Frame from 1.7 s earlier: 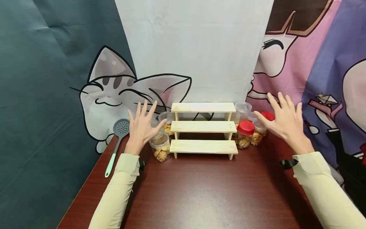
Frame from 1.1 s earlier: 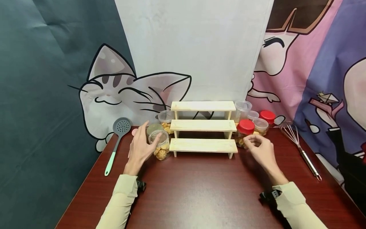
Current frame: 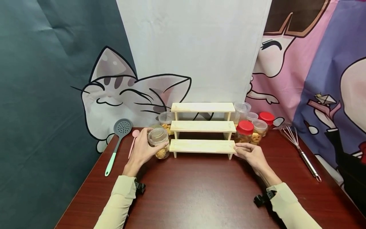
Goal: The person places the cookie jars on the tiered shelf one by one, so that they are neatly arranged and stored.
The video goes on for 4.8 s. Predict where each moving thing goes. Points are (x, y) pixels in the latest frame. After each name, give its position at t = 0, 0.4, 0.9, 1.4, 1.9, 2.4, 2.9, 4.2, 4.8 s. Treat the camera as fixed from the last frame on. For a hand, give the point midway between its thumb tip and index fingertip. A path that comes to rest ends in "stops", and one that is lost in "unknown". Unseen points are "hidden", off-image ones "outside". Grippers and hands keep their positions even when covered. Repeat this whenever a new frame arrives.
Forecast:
clear cookie jar with clear lid: (160, 143) (160, 134) (182, 122) (202, 110) (215, 99) (224, 96) stops
left hand: (159, 137) (161, 126) (183, 113) (203, 101) (216, 88) (224, 85) (220, 99) (210, 107) (160, 119)

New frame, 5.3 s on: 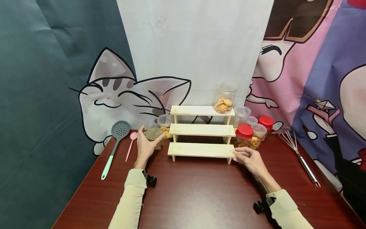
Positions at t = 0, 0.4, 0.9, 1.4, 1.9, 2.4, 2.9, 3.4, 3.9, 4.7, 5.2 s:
glass cookie jar with gold lid: (154, 139) (155, 138) (155, 139) (156, 137) (158, 128) (177, 116) (194, 106) (202, 102) stops
left hand: (152, 131) (155, 135) (155, 135) (156, 133) (159, 123) (178, 112) (196, 100) (203, 95) (201, 95) (199, 93) (172, 96)

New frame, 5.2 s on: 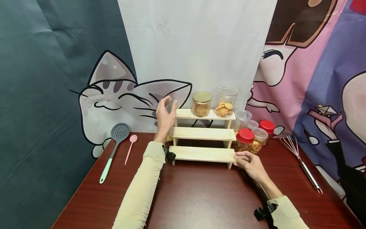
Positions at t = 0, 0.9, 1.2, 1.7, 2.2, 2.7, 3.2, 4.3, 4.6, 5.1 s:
large translucent plastic cookie tub: (166, 130) (165, 130) (166, 130) (165, 130) (163, 126) (159, 117) (160, 103) (182, 102) stops
left hand: (172, 99) (163, 123) (163, 124) (162, 124) (159, 118) (155, 108) (154, 94) (178, 91) (176, 90) (172, 96)

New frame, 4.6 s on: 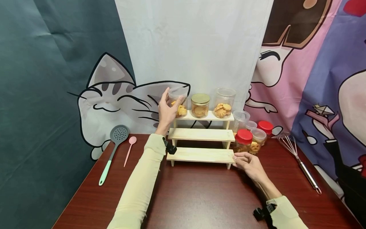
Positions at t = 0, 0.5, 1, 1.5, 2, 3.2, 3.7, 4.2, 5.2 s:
tall cookie jar with red lid: (242, 141) (242, 141) (242, 141) (242, 141) (242, 144) (245, 128) (232, 124) (210, 123) (188, 122)
left hand: (175, 91) (171, 97) (163, 131) (169, 146) stops
right hand: (234, 157) (234, 157) (234, 155) (246, 136) (242, 134) (246, 117) (233, 112) (209, 112) (184, 112)

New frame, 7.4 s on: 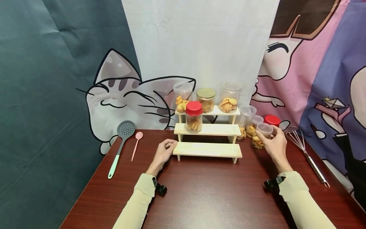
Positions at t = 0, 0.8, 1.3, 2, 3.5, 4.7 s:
small cookie jar with translucent lid: (262, 136) (260, 131) (256, 124) (232, 119) (210, 118) (210, 118)
right hand: (265, 129) (264, 123) (260, 115) (235, 110) (210, 109) (260, 105)

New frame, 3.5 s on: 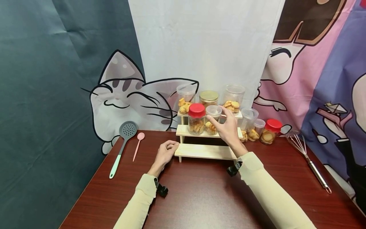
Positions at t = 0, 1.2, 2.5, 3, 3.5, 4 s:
squat cookie jar with red lid: (271, 132) (271, 132) (272, 131) (274, 131) (279, 121) (267, 114)
right hand: (213, 111) (262, 108) (277, 124) (278, 124) (283, 114) (270, 106)

